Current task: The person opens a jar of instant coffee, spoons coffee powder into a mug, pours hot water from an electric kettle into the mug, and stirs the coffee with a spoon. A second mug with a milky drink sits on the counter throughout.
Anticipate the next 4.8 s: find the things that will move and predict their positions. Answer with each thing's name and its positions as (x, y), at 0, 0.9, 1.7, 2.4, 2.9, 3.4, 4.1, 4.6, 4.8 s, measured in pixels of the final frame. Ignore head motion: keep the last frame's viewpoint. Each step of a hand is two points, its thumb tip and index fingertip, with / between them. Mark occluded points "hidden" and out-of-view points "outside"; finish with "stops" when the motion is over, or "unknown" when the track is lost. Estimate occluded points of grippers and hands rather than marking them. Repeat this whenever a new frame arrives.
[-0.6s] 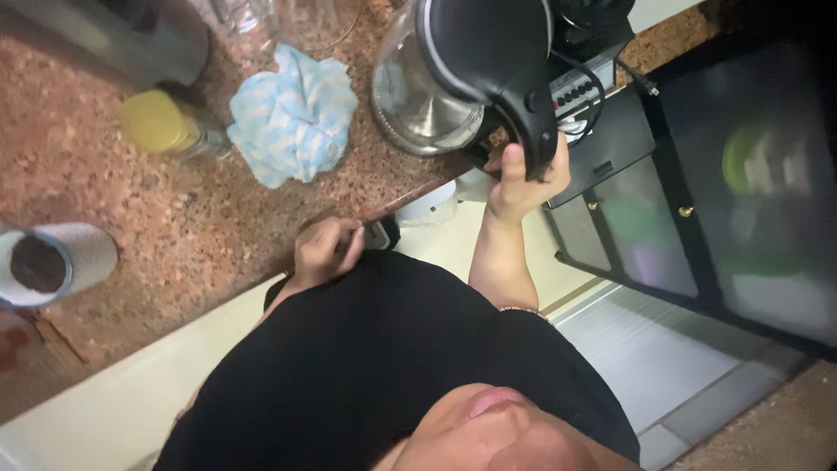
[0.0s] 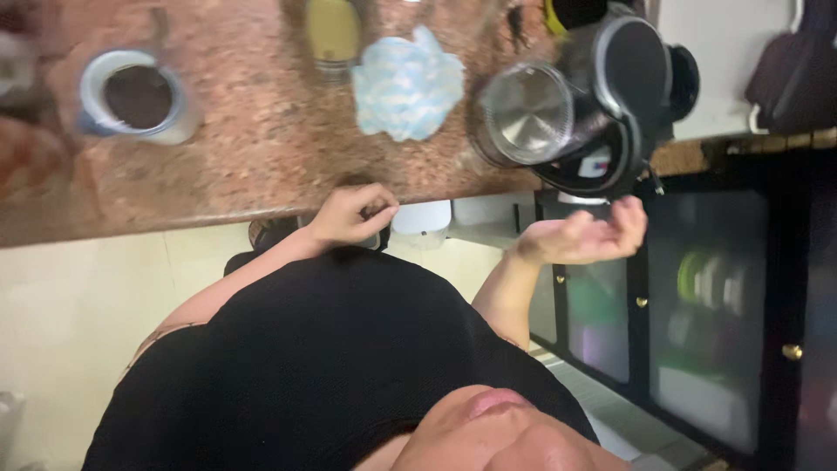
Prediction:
blue and white cloth: (407, 88) (414, 165) (488, 135) stops
metal teaspoon: (158, 39) (158, 39) (158, 39) (137, 54) (67, 41) (37, 36) (73, 74) (120, 58) (92, 67)
left hand: (392, 212)/(392, 205) (325, 201)/(321, 194) (311, 194)/(307, 191) (286, 190)/(284, 191) stops
right hand: (580, 202)/(615, 204) (417, 184)/(424, 162) (397, 132)/(400, 113) (287, 58)/(280, 62) (283, 70)/(286, 73) (263, 59)/(265, 63) (286, 79)/(289, 83) (292, 53)/(287, 61) (280, 63)/(278, 70)

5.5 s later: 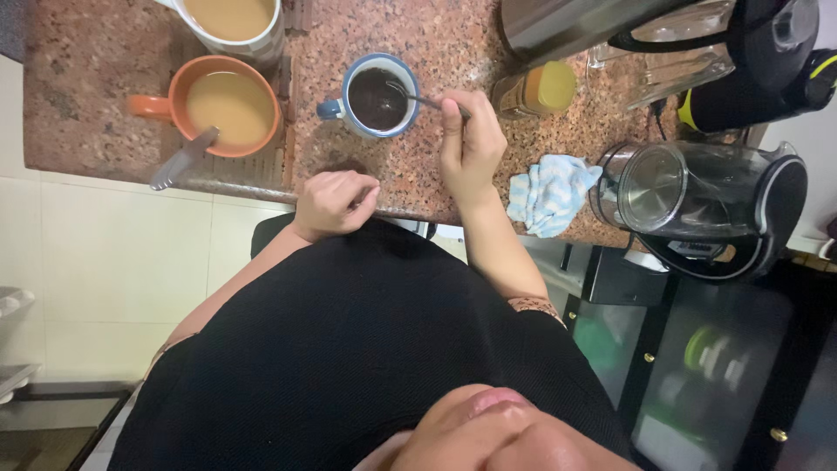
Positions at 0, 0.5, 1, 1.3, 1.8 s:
metal teaspoon: (422, 101) (392, 99) (408, 113) (420, 95) (419, 99)
right hand: (448, 100)/(443, 98) (405, 94)/(404, 93) (423, 112)/(425, 112) (442, 92)/(439, 92) (443, 78)/(431, 85)

